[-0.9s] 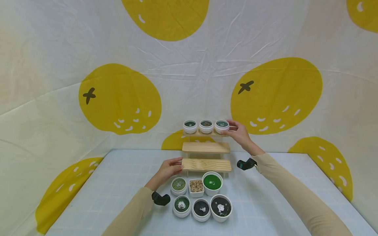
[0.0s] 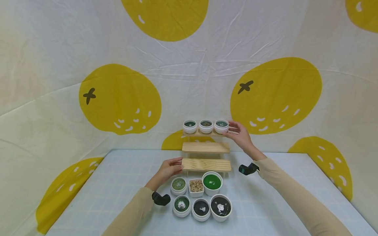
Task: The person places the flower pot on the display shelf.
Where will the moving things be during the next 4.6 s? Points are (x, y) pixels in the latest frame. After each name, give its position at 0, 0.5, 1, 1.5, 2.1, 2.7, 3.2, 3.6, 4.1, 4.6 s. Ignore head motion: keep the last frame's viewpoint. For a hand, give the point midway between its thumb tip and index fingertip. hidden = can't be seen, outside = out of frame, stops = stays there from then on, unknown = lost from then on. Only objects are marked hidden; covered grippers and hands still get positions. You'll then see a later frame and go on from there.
right hand: (227, 127) (231, 131) (235, 140) (235, 154) (232, 168) (230, 180) (227, 189) (225, 197) (223, 203) (221, 207)

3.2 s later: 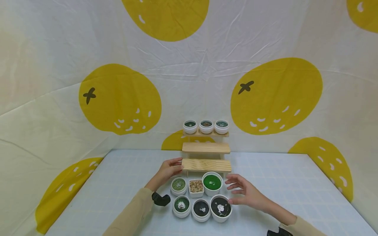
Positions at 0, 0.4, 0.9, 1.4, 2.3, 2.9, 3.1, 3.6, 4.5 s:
large tapered white pot with black filling: (221, 208) (221, 208) (221, 208) (221, 208) (221, 209) (224, 203) (225, 197) (222, 187) (214, 168)
right hand: (227, 190) (225, 197) (224, 203) (221, 207) (221, 210) (224, 203) (224, 197) (221, 186) (213, 166)

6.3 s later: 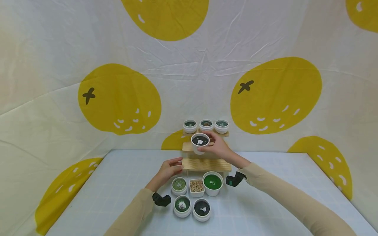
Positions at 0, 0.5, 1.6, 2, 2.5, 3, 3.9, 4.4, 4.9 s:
large tapered white pot with black filling: (200, 144) (197, 143) (193, 143) stops
right hand: (199, 141) (195, 142) (197, 142) (196, 143) (196, 144) (198, 143) (209, 148) (216, 160) (224, 172)

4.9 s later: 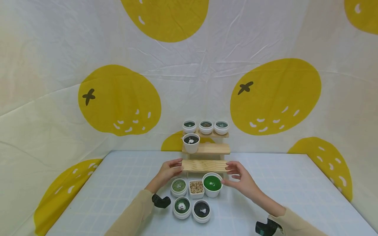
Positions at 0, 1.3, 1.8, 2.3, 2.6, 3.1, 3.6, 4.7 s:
large tapered white pot with bright green filling: (213, 185) (213, 185) (212, 184) (213, 184) (213, 184) (214, 185) (217, 184) (223, 171)
right hand: (224, 173) (221, 187) (216, 188) (212, 187) (212, 186) (212, 186) (215, 186) (222, 171)

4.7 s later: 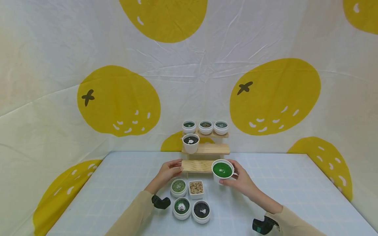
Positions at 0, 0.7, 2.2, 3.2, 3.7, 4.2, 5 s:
large tapered white pot with bright green filling: (223, 171) (219, 160) (211, 146) stops
right hand: (222, 172) (218, 160) (211, 145) (212, 144) (212, 144) (214, 145) (217, 148)

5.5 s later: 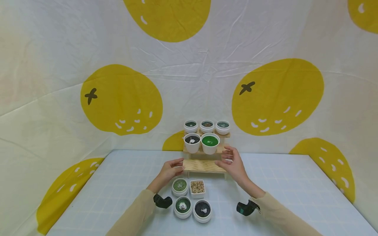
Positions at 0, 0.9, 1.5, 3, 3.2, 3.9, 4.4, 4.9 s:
square white pot with pebbles: (197, 189) (197, 189) (197, 189) (197, 189) (198, 189) (199, 188) (202, 188) (206, 187)
right hand: (220, 154) (213, 177) (207, 187) (199, 190) (199, 190) (200, 191) (203, 190) (207, 189)

